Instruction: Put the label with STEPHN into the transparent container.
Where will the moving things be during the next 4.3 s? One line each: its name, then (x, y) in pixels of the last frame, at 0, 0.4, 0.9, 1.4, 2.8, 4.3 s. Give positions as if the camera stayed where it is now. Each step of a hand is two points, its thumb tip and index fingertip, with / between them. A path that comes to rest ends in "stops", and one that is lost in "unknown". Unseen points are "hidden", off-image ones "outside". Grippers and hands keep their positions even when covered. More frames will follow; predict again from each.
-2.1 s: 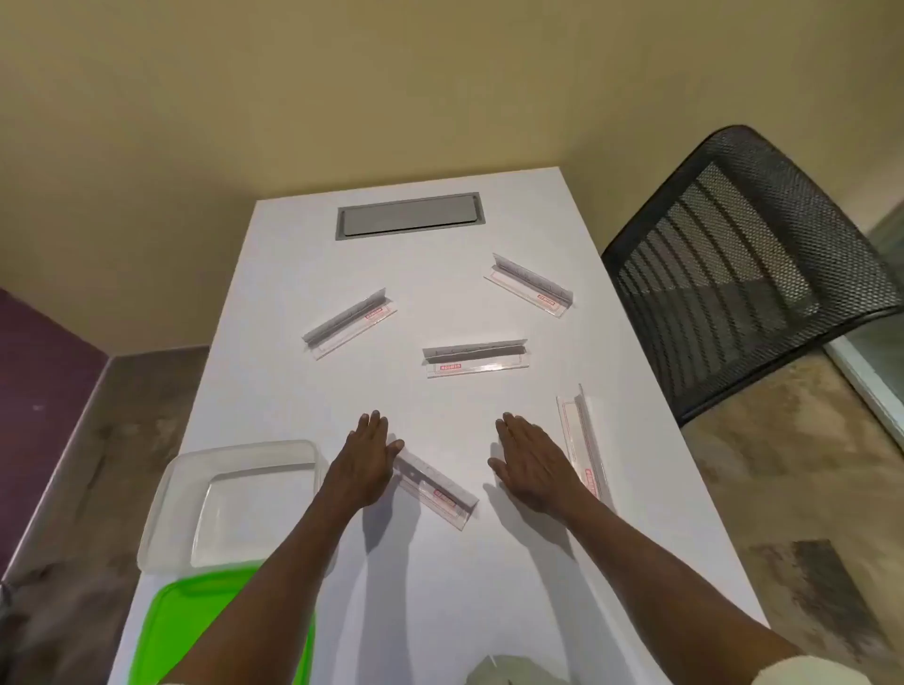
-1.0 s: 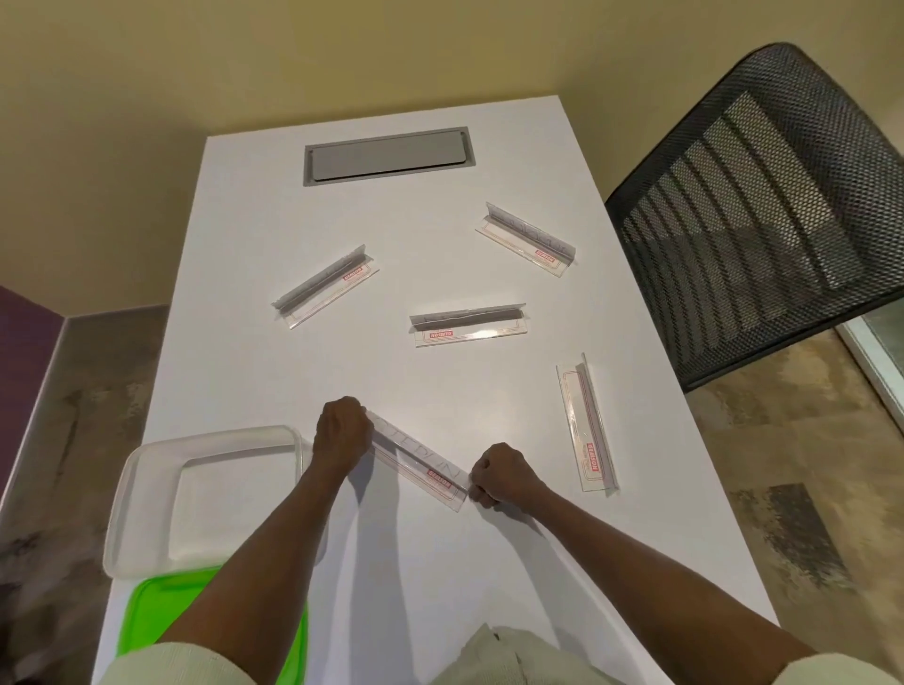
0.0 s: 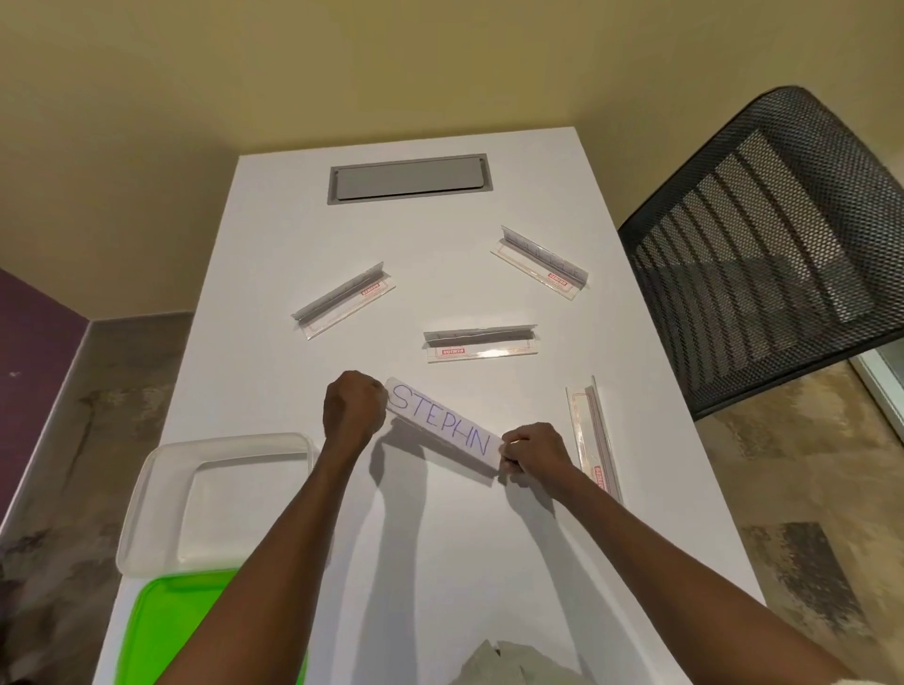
STEPHN name label: (444, 422) (455, 423) (464, 433) (463, 434) (461, 433) (302, 468)
left hand: (374, 394)/(380, 401) (388, 426)/(390, 426) (392, 452)/(397, 450) (390, 458)/(397, 458) (399, 439)/(404, 426) (196, 459)/(231, 439)
right hand: (509, 457)/(507, 458) (531, 432)/(519, 416) (536, 416)/(540, 438) (533, 417)/(536, 439) (526, 437)/(517, 420) (393, 450)/(387, 432)

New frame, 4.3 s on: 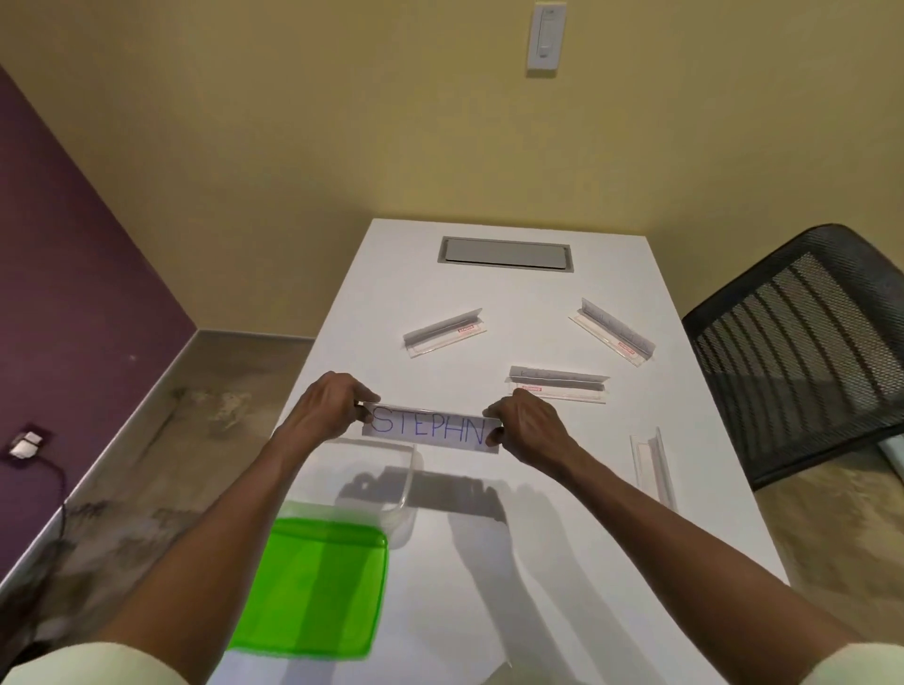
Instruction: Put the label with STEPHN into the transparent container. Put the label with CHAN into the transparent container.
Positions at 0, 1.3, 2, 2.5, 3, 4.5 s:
STEPHN name label: (431, 428) (336, 475) (327, 490) (328, 491) (338, 494) (338, 494)
left hand: (348, 408)/(372, 401) (286, 466)/(295, 454) (248, 483)/(266, 478) (251, 491)/(272, 484) (324, 438)/(314, 437) (590, 426)/(572, 442)
right hand: (498, 433)/(495, 418) (410, 494)/(401, 480) (391, 487)/(389, 489) (397, 485)/(390, 489) (365, 438)/(381, 450) (680, 499)/(687, 508)

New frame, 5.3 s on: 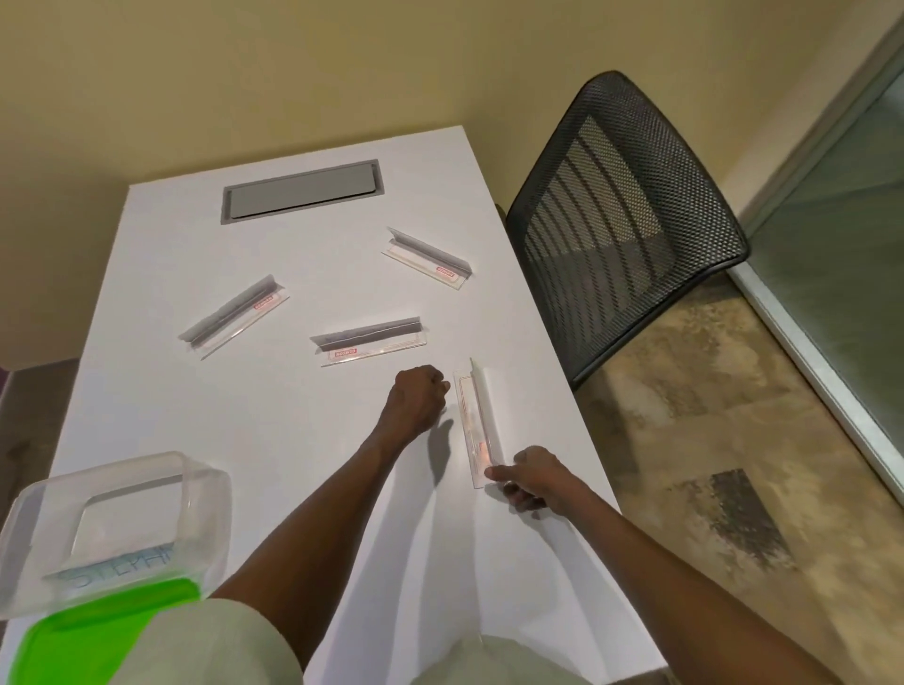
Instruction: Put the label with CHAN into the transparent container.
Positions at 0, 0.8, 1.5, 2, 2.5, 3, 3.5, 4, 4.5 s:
CHAN name label: (480, 425) (481, 423) (447, 393) (424, 398) (416, 419) stops
left hand: (441, 381)/(442, 385) (472, 353)/(467, 362) (390, 353)/(394, 368) (354, 405)/(356, 398) (354, 444)/(356, 446) (354, 456)/(338, 464) (341, 445)/(335, 422) (371, 445)/(367, 412) (365, 430)/(371, 420)
right hand: (486, 478)/(515, 482) (494, 478)/(501, 479) (503, 441)/(498, 438) (499, 406)/(488, 393) (489, 404)/(480, 398) (487, 410)/(479, 403) (490, 414)/(485, 388) (472, 421)/(466, 396) (488, 427)/(476, 415)

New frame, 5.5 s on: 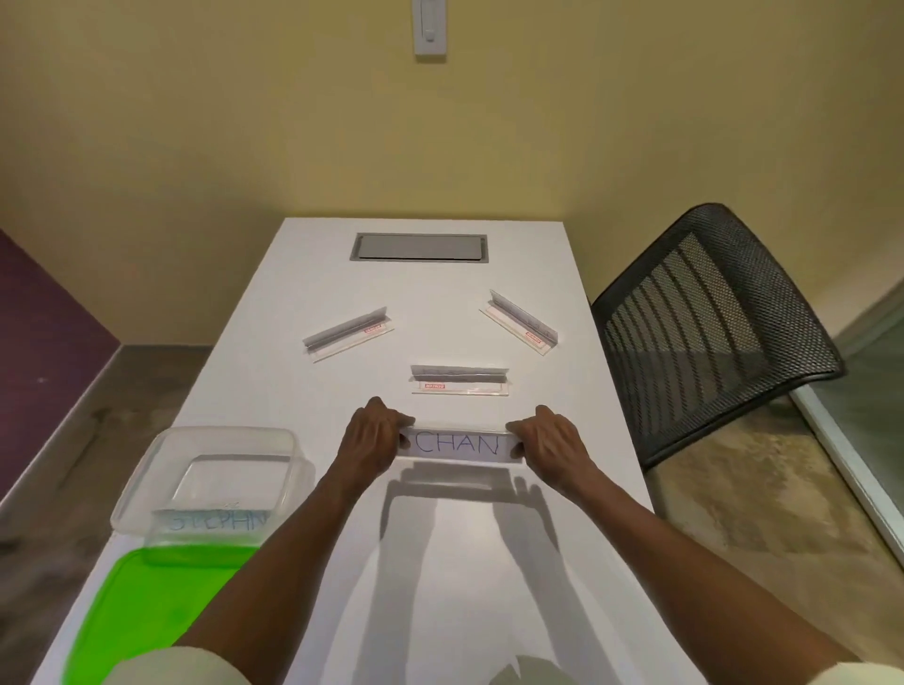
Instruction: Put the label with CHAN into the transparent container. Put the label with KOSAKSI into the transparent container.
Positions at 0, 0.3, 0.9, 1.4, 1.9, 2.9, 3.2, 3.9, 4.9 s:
CHAN name label: (459, 443) (413, 439) (290, 444) (239, 455) (213, 465) (228, 472) (227, 474) (231, 478) (222, 477)
left hand: (397, 431)/(407, 419) (349, 433)/(356, 413) (222, 439)/(231, 415) (165, 462)/(175, 435) (146, 467)/(157, 444) (140, 477)/(151, 474) (153, 451)/(164, 461) (156, 476)/(171, 455) (272, 411)/(276, 426)
right hand: (537, 444)/(529, 443) (489, 434)/(482, 430) (362, 448)/(358, 450) (309, 476)/(303, 468) (275, 482)/(266, 475) (263, 449)/(261, 467) (263, 450)/(262, 466) (255, 454)/(253, 472) (385, 472)/(359, 459)

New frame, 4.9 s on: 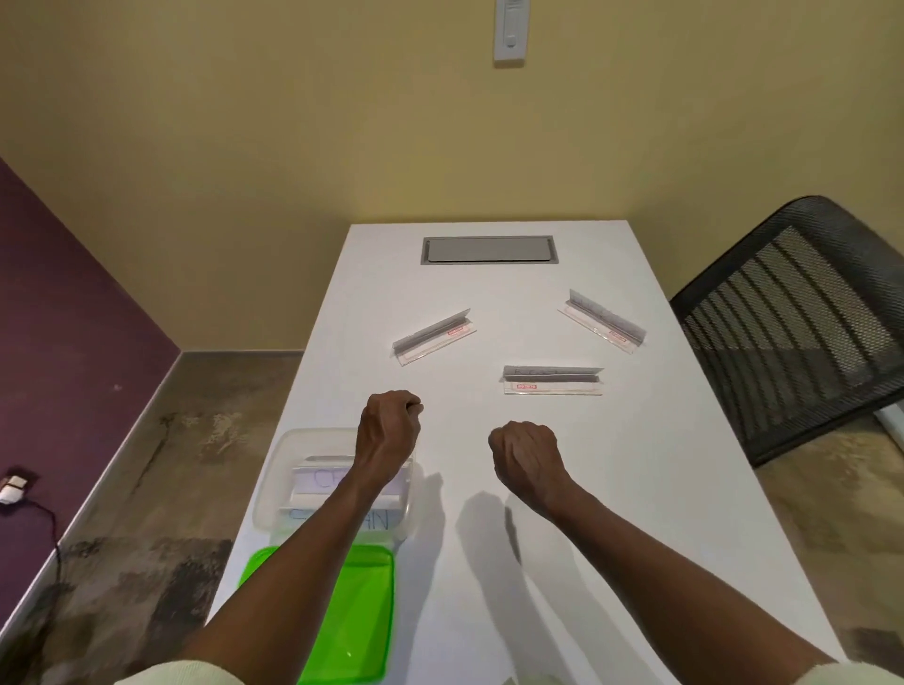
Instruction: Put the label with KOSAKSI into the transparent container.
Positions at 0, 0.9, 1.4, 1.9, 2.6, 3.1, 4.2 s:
left hand: (407, 411)/(416, 426) (473, 375)/(478, 391) (488, 351)/(493, 370) (509, 364)/(509, 371) (503, 366)/(504, 364) (498, 391)/(496, 390) (497, 389)/(501, 373)
right hand: (524, 470)/(510, 457) (621, 406)/(634, 412) (615, 364)/(618, 375) (607, 367)/(606, 376) (604, 377)/(605, 381) (595, 396)/(608, 400) (595, 392)/(586, 371)

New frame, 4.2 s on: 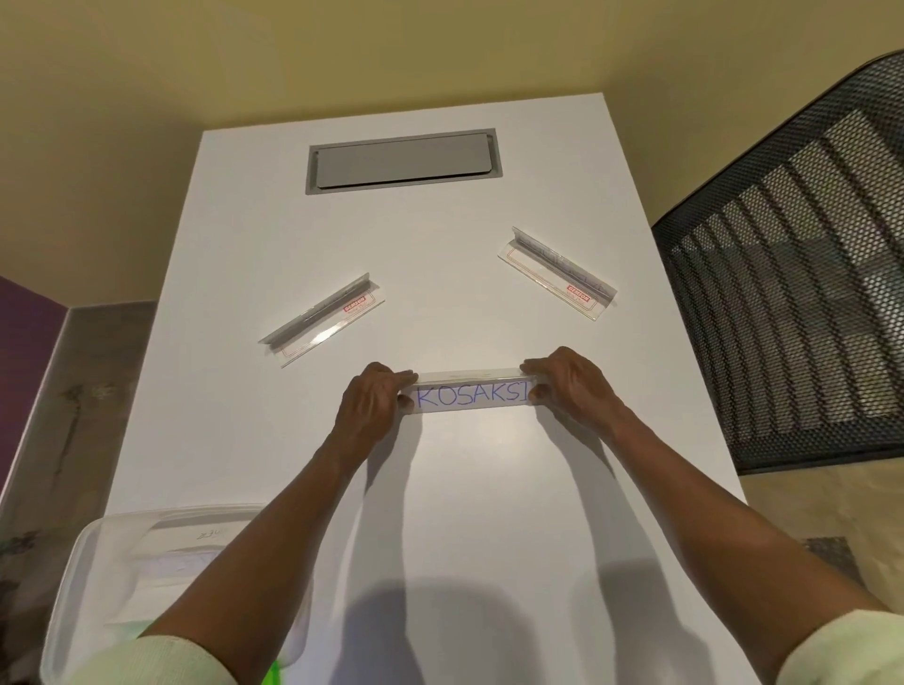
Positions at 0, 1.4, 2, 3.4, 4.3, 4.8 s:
KOSAKSI name label: (470, 390) (395, 446) (241, 551) (172, 621) (176, 635) (180, 637)
left hand: (405, 404)/(411, 377) (290, 450)/(307, 429) (109, 569)/(144, 538) (85, 626)/(104, 596) (72, 641)/(85, 638) (112, 630)/(107, 611)
right hand: (540, 396)/(528, 366) (480, 439)/(472, 404) (324, 549)/(323, 509) (238, 606)/(240, 596) (264, 620)/(248, 632) (235, 639)/(246, 625)

